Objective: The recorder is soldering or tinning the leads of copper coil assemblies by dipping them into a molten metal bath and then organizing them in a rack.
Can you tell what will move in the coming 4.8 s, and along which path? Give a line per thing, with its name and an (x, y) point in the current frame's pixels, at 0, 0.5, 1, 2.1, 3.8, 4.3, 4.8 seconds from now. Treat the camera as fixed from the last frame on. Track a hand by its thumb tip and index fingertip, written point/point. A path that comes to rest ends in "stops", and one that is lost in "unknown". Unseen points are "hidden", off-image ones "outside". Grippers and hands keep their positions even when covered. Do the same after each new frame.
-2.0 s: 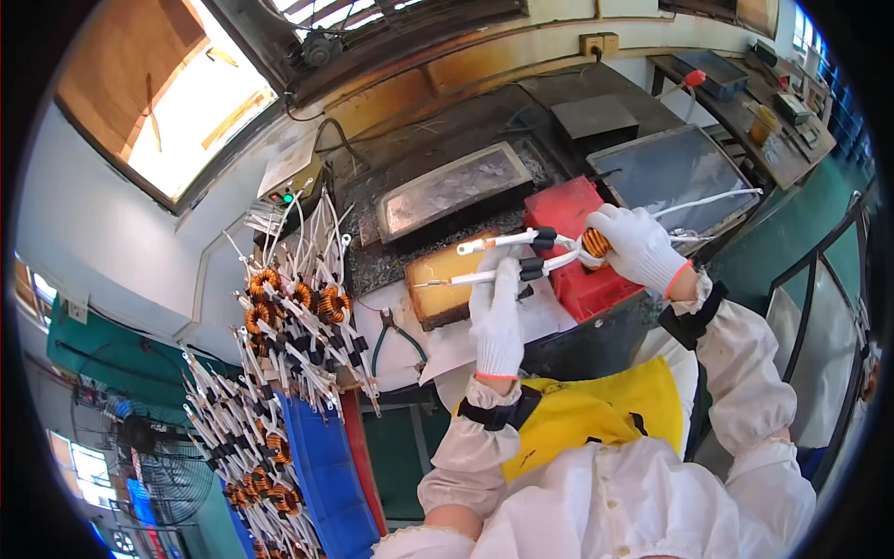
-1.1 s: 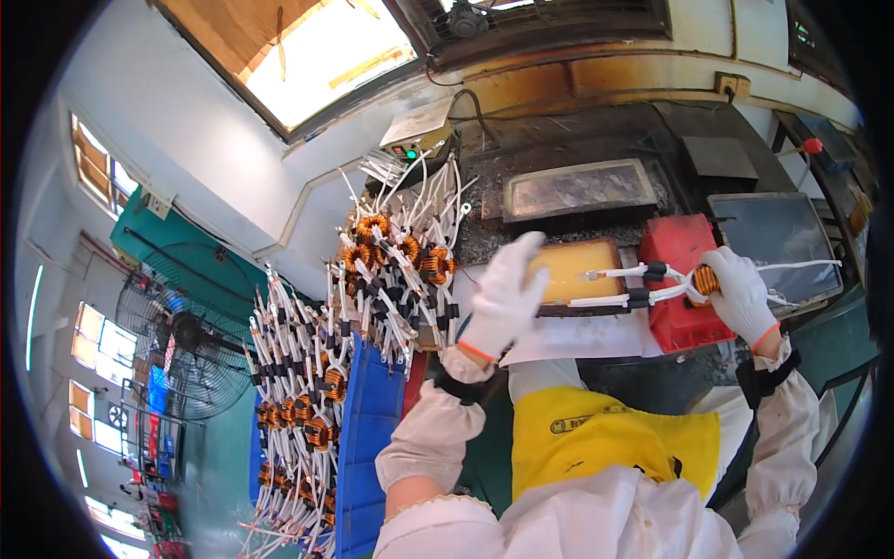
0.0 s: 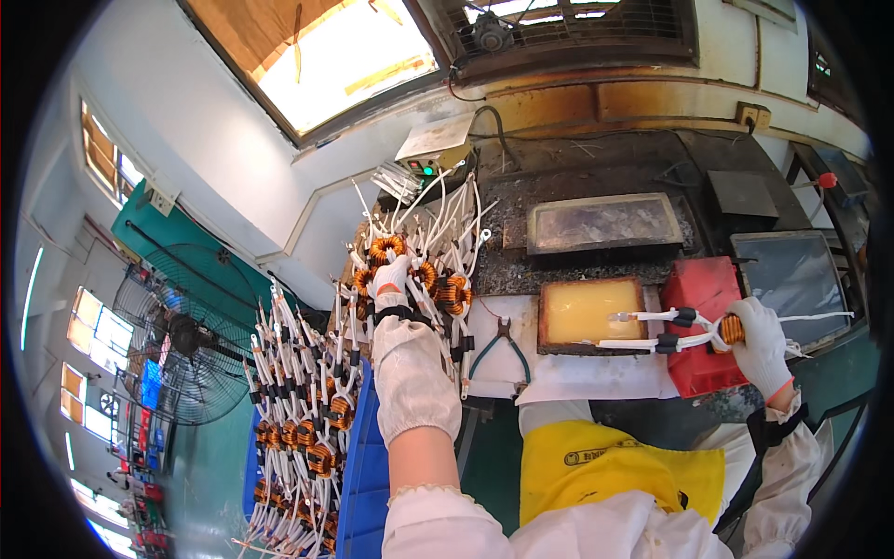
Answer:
copper toroidal coil with white leads: (731, 330) (732, 329) (735, 329) (747, 333) (732, 305) stops
copper toroidal coil with white leads: (387, 250) (386, 255) (413, 256) (768, 423) (735, 334) stops
left hand: (404, 257)/(395, 273) (400, 271)/(399, 275) (422, 308)/(421, 286) (707, 422)/(707, 411) (696, 432)/(715, 408) (642, 342)/(656, 324) (689, 336)/(683, 303)
right hand: (743, 337)/(737, 312) (740, 337)/(736, 313) (737, 344)/(743, 294) (746, 432)/(753, 419) (725, 340)/(733, 293) stops

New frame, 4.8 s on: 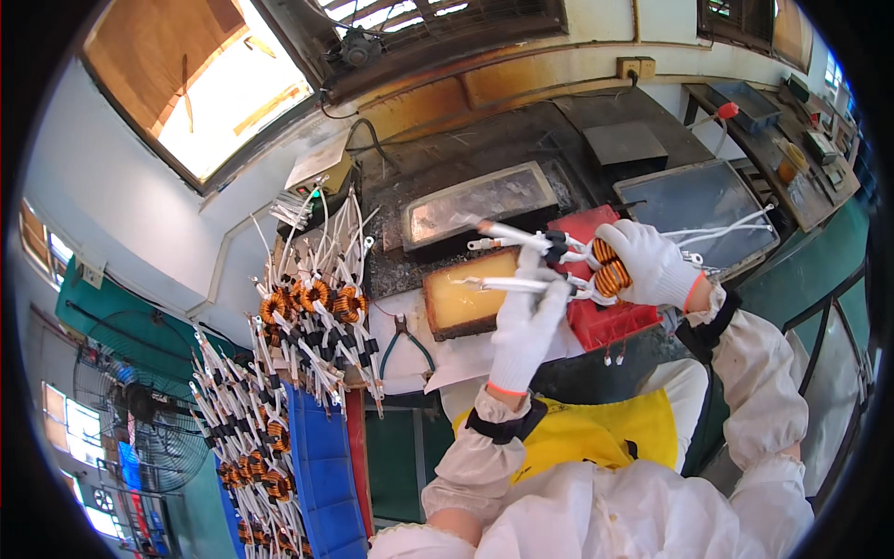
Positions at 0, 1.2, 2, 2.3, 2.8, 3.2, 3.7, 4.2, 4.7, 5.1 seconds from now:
copper toroidal coil with white leads: (605, 250) (597, 242) (584, 238) (579, 240) (578, 240) (577, 240) (590, 235) (593, 222) (592, 223) (580, 220)
copper toroidal coil with white leads: (612, 277) (605, 268) (596, 262) (593, 262) (592, 263) (591, 263) (601, 259) (597, 245) (595, 246) (585, 241)
left hand: (562, 291)/(551, 261) (571, 260)/(560, 226) (568, 267)/(562, 257) (568, 266)/(561, 257) (565, 266)/(560, 256) (565, 268)/(560, 256) (570, 258)/(566, 248) (562, 331)/(560, 318) (601, 340)/(608, 339) (600, 363)/(608, 370)
right hand: (617, 287)/(606, 240) (611, 277)/(599, 226) (602, 272)/(589, 224) (596, 270)/(585, 225) (597, 270)/(583, 227) (594, 270)/(583, 226) (603, 267)/(589, 219) (599, 254)/(598, 217) (598, 252)/(595, 210) (591, 248)/(590, 210)

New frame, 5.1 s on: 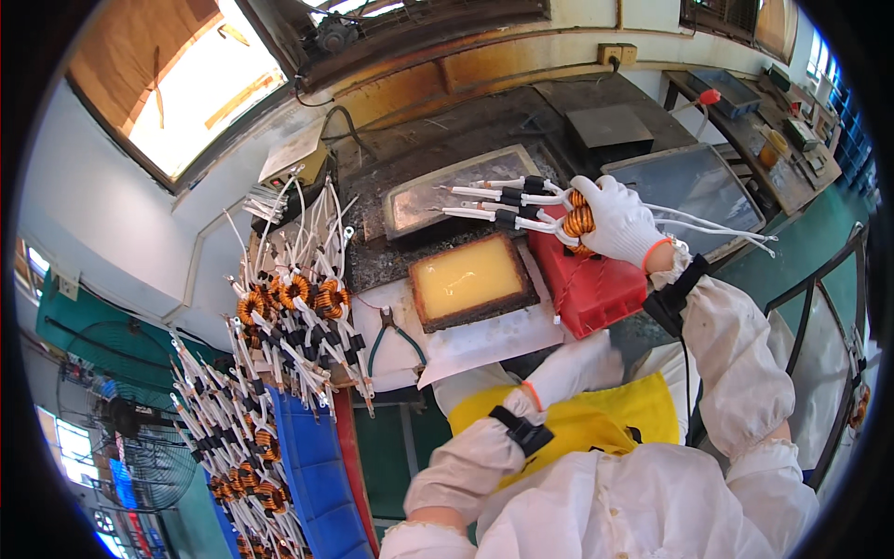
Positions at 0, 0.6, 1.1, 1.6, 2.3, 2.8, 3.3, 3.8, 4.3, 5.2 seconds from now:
copper toroidal coil with white leads: (577, 200) (575, 186) (565, 182) (557, 180) (553, 180) (550, 184) stops
copper toroidal coil with white leads: (580, 222) (575, 206) (563, 202) (556, 199) (550, 197) (546, 198) stops
left hand: (600, 347)/(607, 353) (561, 197)/(559, 180) (549, 198)/(544, 182) (544, 195)/(543, 185) (538, 199)/(543, 185) (534, 202)/(542, 182) (534, 202)/(541, 183) (533, 204)/(539, 185) (533, 203)/(542, 183) (528, 194)/(530, 173)
right hand: (586, 229)/(584, 191) (573, 215)/(576, 174) (570, 208)/(574, 174) (558, 205)/(568, 170) (557, 199)/(565, 172) (551, 198)/(561, 171) stops

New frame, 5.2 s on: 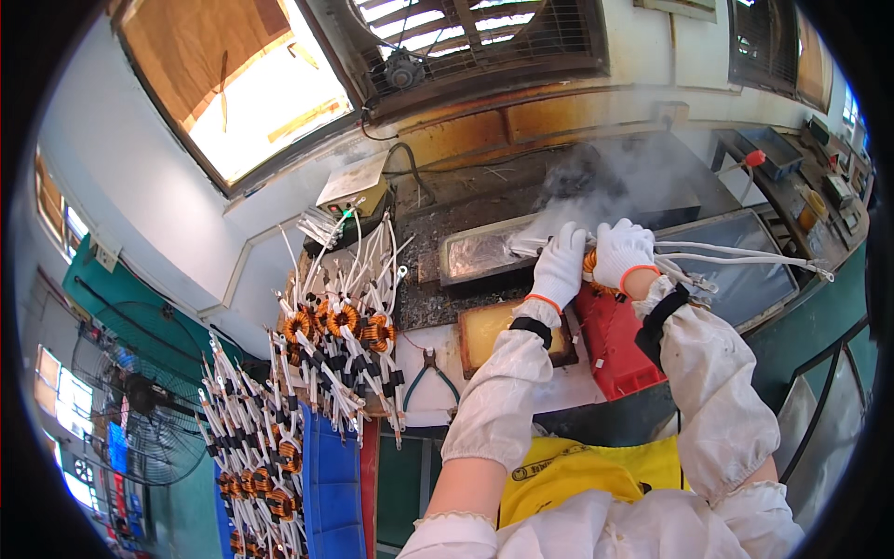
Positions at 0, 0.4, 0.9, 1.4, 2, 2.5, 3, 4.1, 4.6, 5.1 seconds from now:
copper toroidal coil with white leads: (596, 249) (595, 251) (596, 249) (595, 249) (596, 248) (597, 249) (609, 256) (635, 270) (671, 296) (671, 295)
copper toroidal coil with white leads: (591, 263) (589, 263) (590, 262) (589, 261) (591, 262) (592, 263) (603, 270) (622, 285) (650, 310) (657, 314)
left hand: (578, 257)/(582, 237) (564, 260)/(562, 239) (564, 259)/(562, 241) (565, 256)/(562, 243) (568, 258)/(565, 246) (567, 261)/(565, 244) (574, 254)/(570, 238) (636, 392)/(640, 373) (638, 392)/(643, 374) (658, 296)/(655, 280)
right hand: (596, 263)/(610, 238) (591, 262)/(608, 238) (592, 264)/(609, 238) (592, 264)/(608, 238) (594, 266)/(610, 236) (593, 265)/(610, 237) (610, 272)/(623, 246) (618, 289)/(643, 263) (646, 318)/(686, 281) (660, 302)/(686, 278)

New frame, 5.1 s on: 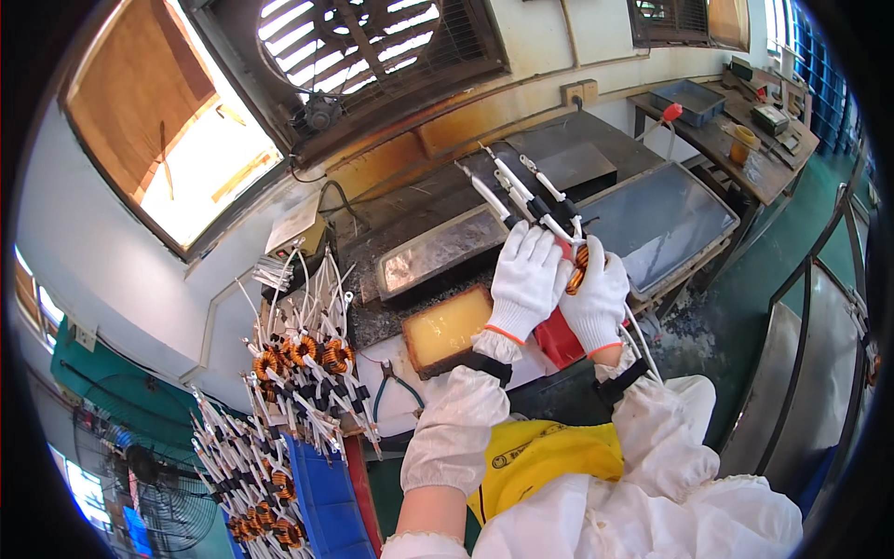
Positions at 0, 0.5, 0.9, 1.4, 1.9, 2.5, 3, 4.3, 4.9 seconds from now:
left hand: (568, 261)/(561, 248) (595, 245)/(588, 211) (590, 252)/(576, 220) (583, 253)/(568, 209) (589, 238)/(577, 202) (583, 254)/(561, 211) (597, 241)/(588, 202) (579, 278)/(542, 265) (589, 278)/(549, 266)
right hand: (576, 266)/(595, 238) (569, 271)/(590, 243) (572, 267)/(588, 239) (565, 269)/(586, 235) (562, 275)/(591, 245) (567, 267)/(587, 237) (571, 263)/(587, 242) (580, 277)/(591, 237) (597, 285)/(592, 240)

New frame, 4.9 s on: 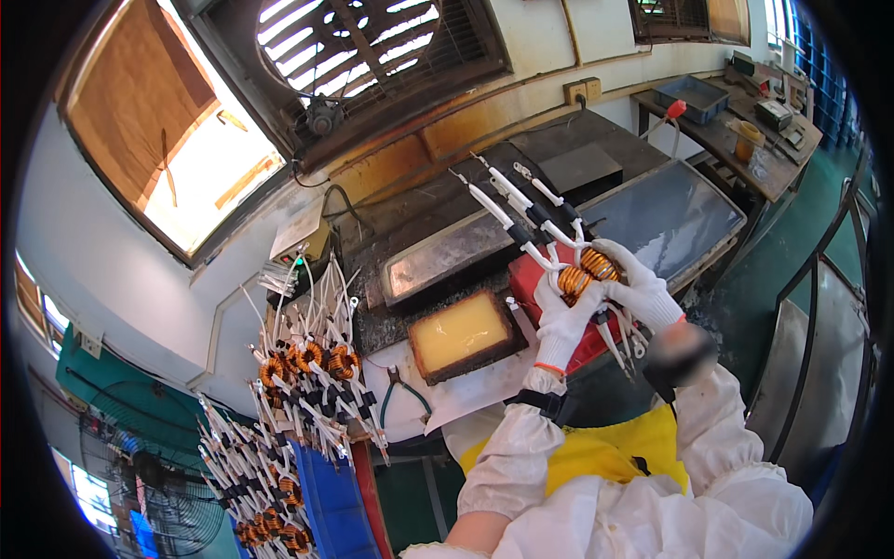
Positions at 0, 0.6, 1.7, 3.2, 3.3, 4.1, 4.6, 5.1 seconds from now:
copper toroidal coil with white leads: (598, 264) (614, 245) (673, 218) (720, 259) (717, 254) (747, 259) (735, 275) (774, 267)
left hand: (596, 282)/(556, 270) (585, 293)/(552, 274) (581, 269)/(552, 247) (583, 290)/(548, 268) (584, 289)/(548, 267) (585, 289)/(552, 267) (585, 287)/(554, 267) (579, 289)/(547, 263)
right hand: (604, 289)/(599, 243) (612, 260)/(623, 226) (670, 221)/(684, 204) (736, 260)/(714, 234) (732, 254)/(710, 228) (747, 264)/(747, 246) (738, 281)/(737, 266) (770, 268)/(778, 256)

